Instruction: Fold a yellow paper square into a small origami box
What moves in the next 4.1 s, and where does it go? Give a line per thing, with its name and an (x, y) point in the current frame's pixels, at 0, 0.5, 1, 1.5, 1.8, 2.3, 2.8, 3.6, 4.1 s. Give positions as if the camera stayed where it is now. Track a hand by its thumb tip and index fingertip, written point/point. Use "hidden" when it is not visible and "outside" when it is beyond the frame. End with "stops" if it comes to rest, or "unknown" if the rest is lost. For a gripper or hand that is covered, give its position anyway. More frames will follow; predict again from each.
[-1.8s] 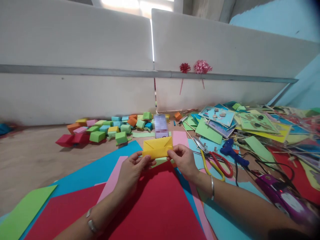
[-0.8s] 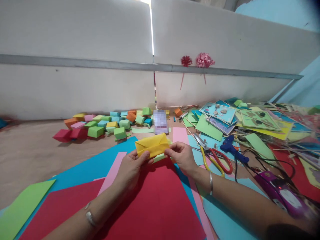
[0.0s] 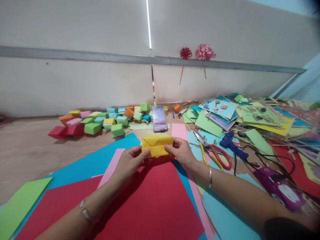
folded yellow paper: (157, 146) (154, 149) (157, 152) (155, 140) (142, 149) (153, 155) (157, 158) (162, 150) (163, 150)
left hand: (154, 149)/(153, 150) (152, 151)/(153, 144) (152, 151)/(153, 148) (145, 142)/(153, 137) (152, 148)/(152, 142) (155, 158)/(161, 152) (160, 165)/(164, 162) (158, 161)/(162, 160) (156, 161)/(160, 162)
right hand: (163, 147)/(164, 144) (161, 151)/(160, 146) (167, 151)/(160, 145) (167, 147)/(162, 146) (162, 157)/(152, 161) (161, 153)/(156, 156) (163, 154)/(162, 155) (168, 143)/(170, 143) (167, 144)/(174, 144)

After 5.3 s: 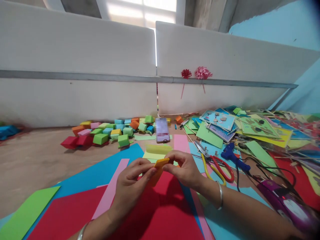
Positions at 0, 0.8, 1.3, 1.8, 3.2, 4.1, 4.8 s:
folded yellow paper: (159, 168) (163, 175) (167, 179) (158, 181) (160, 156) (162, 164) (164, 163)
left hand: (154, 168)/(159, 169) (156, 171)/(160, 171) (159, 168)/(155, 172) (154, 160)/(150, 169) (153, 159)/(155, 156) (156, 162)/(154, 169) (157, 164)/(156, 171)
right hand: (159, 167)/(163, 164) (161, 167)/(162, 172) (161, 168)/(165, 174) (156, 174)/(165, 181) (168, 153)/(166, 157) (170, 157)/(168, 159) (167, 167)/(169, 167)

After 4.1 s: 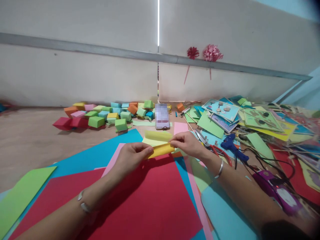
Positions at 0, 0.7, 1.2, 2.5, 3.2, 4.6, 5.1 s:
folded yellow paper: (161, 150) (163, 149) (157, 157) (156, 161) (157, 155) (174, 176) (174, 172)
left hand: (155, 149)/(153, 155) (156, 151)/(155, 157) (156, 164)/(159, 168) (164, 153)/(161, 168) (157, 146)/(161, 151) (167, 184)/(167, 191) (163, 189)/(167, 187)
right hand: (170, 144)/(168, 145) (166, 153)/(169, 154) (162, 160)/(163, 165) (166, 150)/(160, 150) (167, 151)/(158, 134) (183, 180)/(181, 179) (185, 180)/(180, 179)

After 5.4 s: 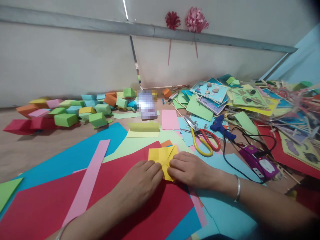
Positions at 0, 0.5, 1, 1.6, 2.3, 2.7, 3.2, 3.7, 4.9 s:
left hand: (155, 175)/(157, 180) (154, 165)/(155, 169) (158, 168)/(155, 177) (155, 162)/(154, 167) (157, 160)/(160, 153) (154, 167)/(159, 174) (158, 163)/(161, 163) (156, 167)/(158, 165) (157, 160)/(153, 162)
right hand: (170, 172)/(173, 173) (177, 162)/(176, 161) (174, 170)/(177, 175) (175, 162)/(182, 166) (176, 164)/(182, 169) (180, 168)/(178, 171) (178, 161)/(180, 164) (178, 160)/(181, 162) (177, 159)/(178, 155)

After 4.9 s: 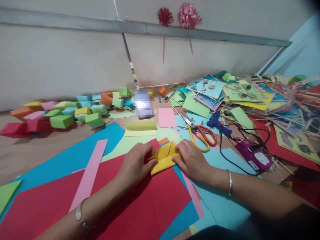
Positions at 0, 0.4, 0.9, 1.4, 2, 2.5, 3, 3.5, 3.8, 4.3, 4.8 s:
folded yellow paper: (163, 158) (165, 156) (167, 159) (163, 155) (127, 137) (141, 144) (140, 145) (144, 148) (146, 157) (140, 158) (138, 156)
left hand: (155, 158)/(150, 159) (159, 157)/(159, 151) (164, 157)/(159, 158) (154, 154)/(155, 149) (136, 139)/(143, 133) (140, 147)/(148, 138) (142, 149)/(151, 145) (147, 152)/(153, 155) (146, 155)/(149, 155) (140, 154)/(143, 156) (140, 156)/(140, 159)
right hand: (174, 156)/(175, 152) (175, 158)/(172, 151) (171, 158)/(168, 157) (181, 157)/(175, 156) (159, 151)/(148, 158) (146, 137)/(139, 139) (144, 145)/(139, 141) (142, 146)/(153, 148) (141, 149)/(154, 153) (132, 159)/(145, 156) (137, 159)/(146, 162)

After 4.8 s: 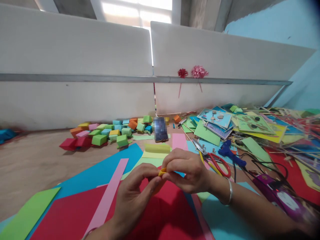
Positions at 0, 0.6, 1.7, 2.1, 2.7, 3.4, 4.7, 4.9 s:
folded yellow paper: (162, 174) (162, 179) (164, 176) (164, 180) (154, 163) (154, 159) (168, 173) (165, 174)
left hand: (162, 175)/(162, 178) (164, 178)/(164, 183) (155, 171)/(157, 174) (156, 167)/(157, 168) (155, 160)/(149, 153) (159, 163)/(164, 161) (168, 176)/(177, 176) (168, 175)/(171, 187)
right hand: (163, 176)/(168, 180) (164, 177)/(167, 183) (162, 168)/(162, 172) (162, 164)/(161, 168) (164, 160)/(165, 166) (166, 162)/(158, 160) (164, 176)/(174, 177) (167, 169)/(177, 178)

